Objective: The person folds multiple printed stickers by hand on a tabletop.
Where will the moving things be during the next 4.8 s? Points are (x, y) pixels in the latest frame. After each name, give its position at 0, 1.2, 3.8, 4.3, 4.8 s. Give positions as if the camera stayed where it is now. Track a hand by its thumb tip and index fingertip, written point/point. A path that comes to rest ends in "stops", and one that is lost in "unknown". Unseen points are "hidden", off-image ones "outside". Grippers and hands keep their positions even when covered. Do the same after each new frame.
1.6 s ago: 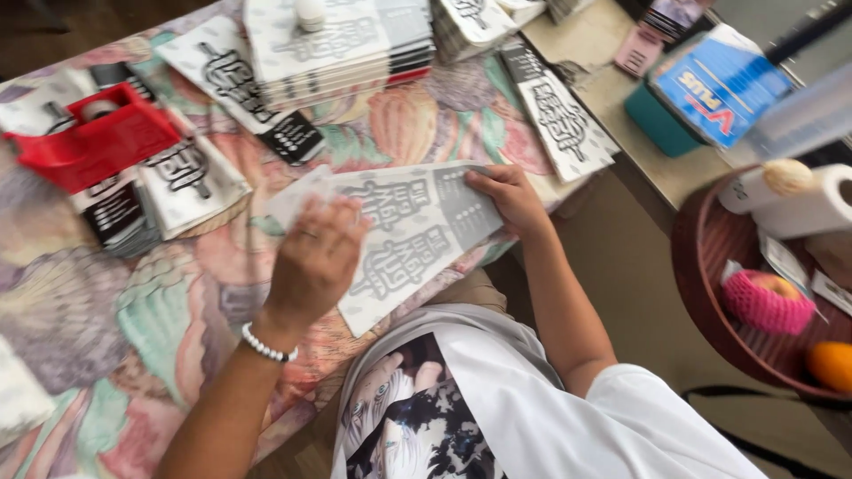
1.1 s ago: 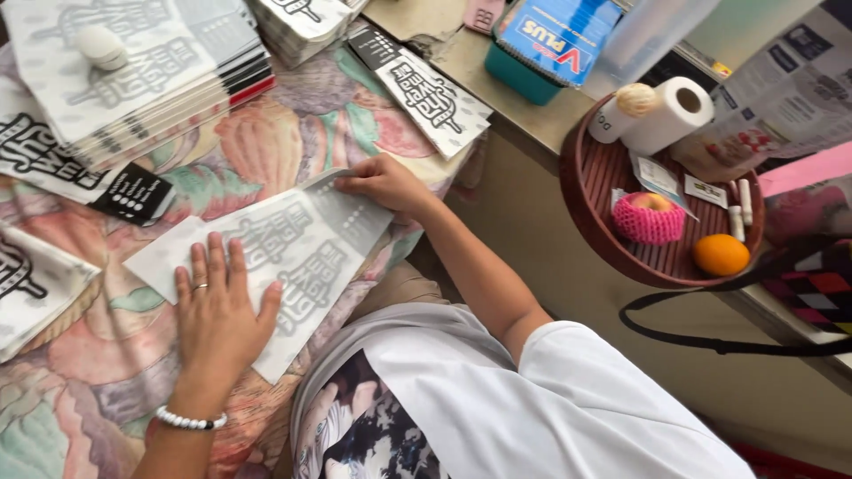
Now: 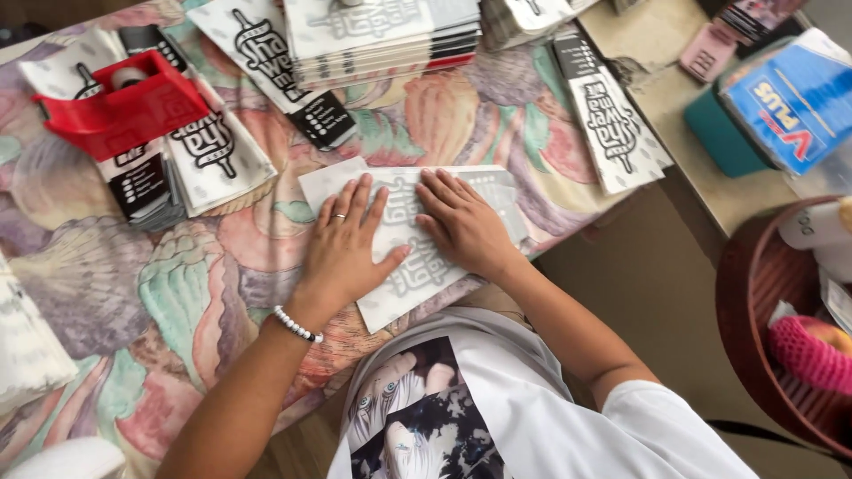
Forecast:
printed shawarma wrapper sheet (first): (415, 239) (420, 135) hidden hidden hidden
left hand: (408, 253)/(384, 191) (334, 207)/(304, 152) (377, 225)/(377, 189) stops
right hand: (418, 219)/(415, 187) (473, 108)/(477, 90) unknown

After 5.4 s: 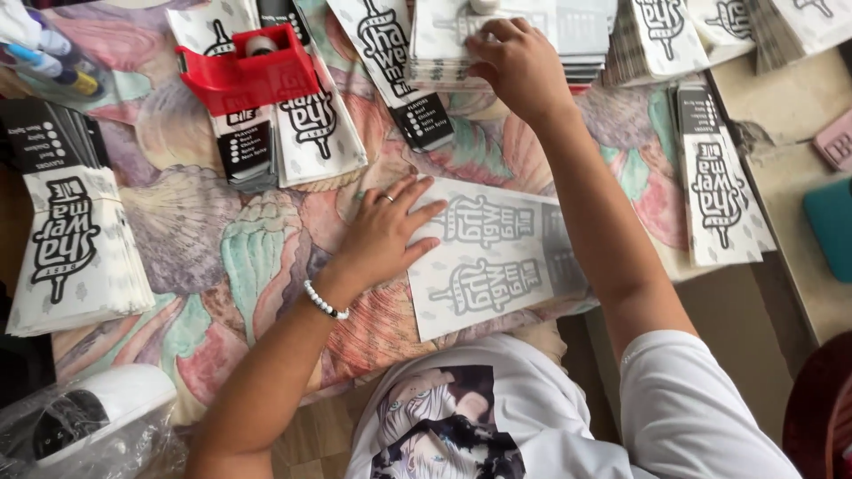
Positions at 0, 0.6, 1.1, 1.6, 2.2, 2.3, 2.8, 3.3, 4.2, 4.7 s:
printed shawarma wrapper sheet (second): (493, 253) (493, 253) (493, 253) (493, 253) (493, 253) (493, 253) (493, 253) (493, 253) (507, 250) (490, 193)
printed shawarma wrapper sheet (third): (519, 20) outside outside (524, 93) (518, 201) (515, 222) (498, 236) (503, 248) (504, 235) (490, 185)
small white bottle: (485, 5) (481, 6) (462, 33) (534, 35) (480, 2) (480, 2) (480, 2) hidden hidden hidden
left hand: (437, 242)/(444, 201) (435, 53)/(426, 2) outside unknown
right hand: (470, 68)/(469, 47) (474, 7)/(494, 3) (457, 53)/(466, 25) (500, 47)/(516, 23) (596, 181)/(595, 159) (585, 166)/(602, 139) (488, 187)/(488, 167) (483, 211)/(489, 183) (516, 207)/(532, 192) (551, 215)/(581, 155)

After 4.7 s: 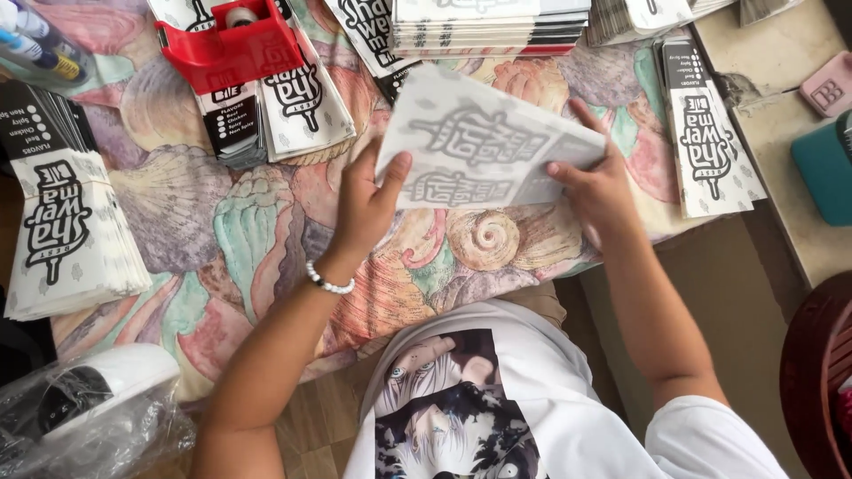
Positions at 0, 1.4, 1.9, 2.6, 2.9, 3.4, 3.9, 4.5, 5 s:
printed shawarma wrapper sheet (second): (482, 153) (489, 156) (486, 158) (475, 153) (464, 169) (473, 236) stops
printed shawarma wrapper sheet (third): (482, 146) (488, 153) (483, 154) (465, 147) (453, 166) (468, 239) (465, 229) stops
left hand: (406, 154)/(418, 147) (421, 175)/(422, 167) (418, 176)/(421, 162) (414, 174)/(418, 160) (421, 211)/(428, 200) (371, 180)/(373, 169) (392, 170)/(395, 162) (386, 174)/(389, 171) (388, 172)/(388, 170)
right hand: (545, 171)/(572, 110) (536, 179)/(549, 157) (569, 139)/(587, 84) (504, 102)/(510, 98) (506, 104)/(509, 111) (453, 173)/(454, 171) (447, 166)/(449, 167) stops

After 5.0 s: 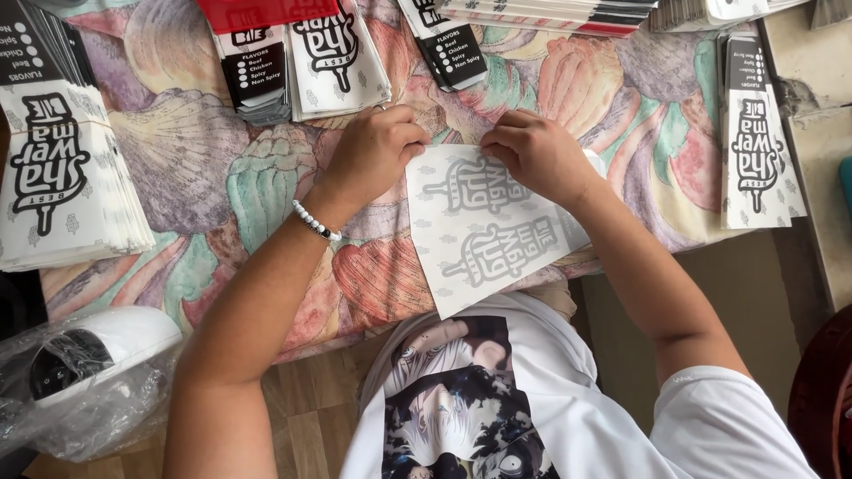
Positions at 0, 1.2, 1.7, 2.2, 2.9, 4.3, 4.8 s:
printed shawarma wrapper sheet (second): (493, 224) (499, 221) (496, 226) (492, 225) (496, 228) (515, 225) (514, 226)
printed shawarma wrapper sheet (third): (493, 224) (499, 221) (496, 226) (492, 225) (496, 228) (515, 225) (514, 226)
left hand: (422, 149)/(423, 146) (417, 146)/(423, 147) (418, 145)/(425, 153) (433, 147)/(414, 160) (432, 187)/(456, 147) (444, 179)/(476, 158) (451, 173)/(484, 160)
right hand: (485, 150)/(489, 148) (494, 151)/(489, 148) (496, 163)/(475, 151) (500, 155)/(463, 155) (494, 161)/(462, 160) (572, 162)/(542, 156) (573, 167)/(546, 159)

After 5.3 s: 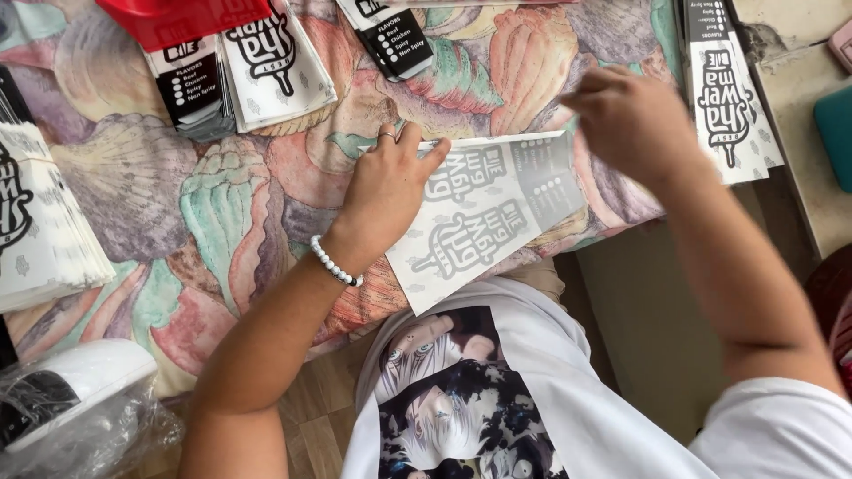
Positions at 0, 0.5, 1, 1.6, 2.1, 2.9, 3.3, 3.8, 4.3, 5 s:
printed shawarma wrapper sheet (second): (482, 210) (466, 216) (465, 220) (468, 217) (489, 182) (482, 82) (550, 120) (497, 141) (504, 119) (519, 141)
printed shawarma wrapper sheet (third): (482, 210) (466, 216) (465, 220) (468, 217) (489, 182) (482, 82) (550, 120) (497, 141) (504, 119) (519, 141)
left hand: (405, 170)/(447, 141) (388, 175)/(414, 155) (398, 177)/(419, 155) (469, 188)/(455, 141) (483, 160)/(477, 132) (433, 135)/(423, 138) (371, 247)/(451, 140) (409, 137)/(404, 109) (403, 131)/(407, 124) (417, 182)/(424, 188)
right hand: (580, 110)/(553, 117) (528, 162)/(518, 144) (455, 162)/(445, 160) (552, 142)/(541, 143) (586, 147)/(627, 81) (502, 144)/(517, 121) (615, 103)/(624, 40) (510, 79)/(503, 84) (484, 207)/(481, 203) (484, 211)/(474, 199)

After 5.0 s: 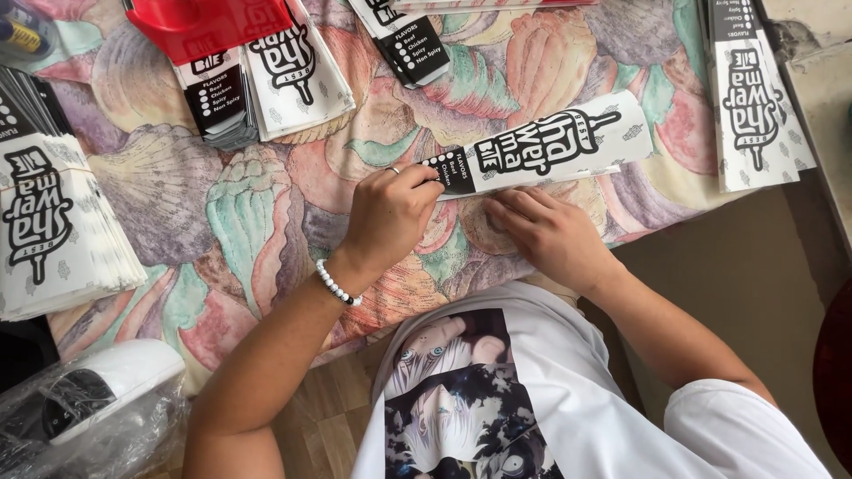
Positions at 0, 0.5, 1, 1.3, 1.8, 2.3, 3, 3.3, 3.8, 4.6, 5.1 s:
printed shawarma wrapper sheet (second): (537, 146) (522, 150) stops
printed shawarma wrapper sheet (third): (537, 146) (522, 150) stops
left hand: (433, 187)/(441, 193) (437, 196)/(438, 201) (436, 198)/(441, 203) (434, 197)/(439, 203) (435, 195)/(445, 199) (434, 202)/(450, 201) (441, 193)/(449, 190) (438, 196)/(451, 192) (437, 197)/(451, 191) (437, 203)/(448, 199) (445, 201)/(446, 198)
right hand: (501, 217)/(491, 205) (491, 192)/(485, 190) (500, 197)/(490, 193) (502, 196)/(495, 191) (513, 194)/(510, 191) (544, 191)/(541, 185) (514, 197)/(507, 191) (564, 189)/(559, 182) (571, 178)/(563, 177) (549, 177)/(536, 171) (515, 131)/(503, 135)

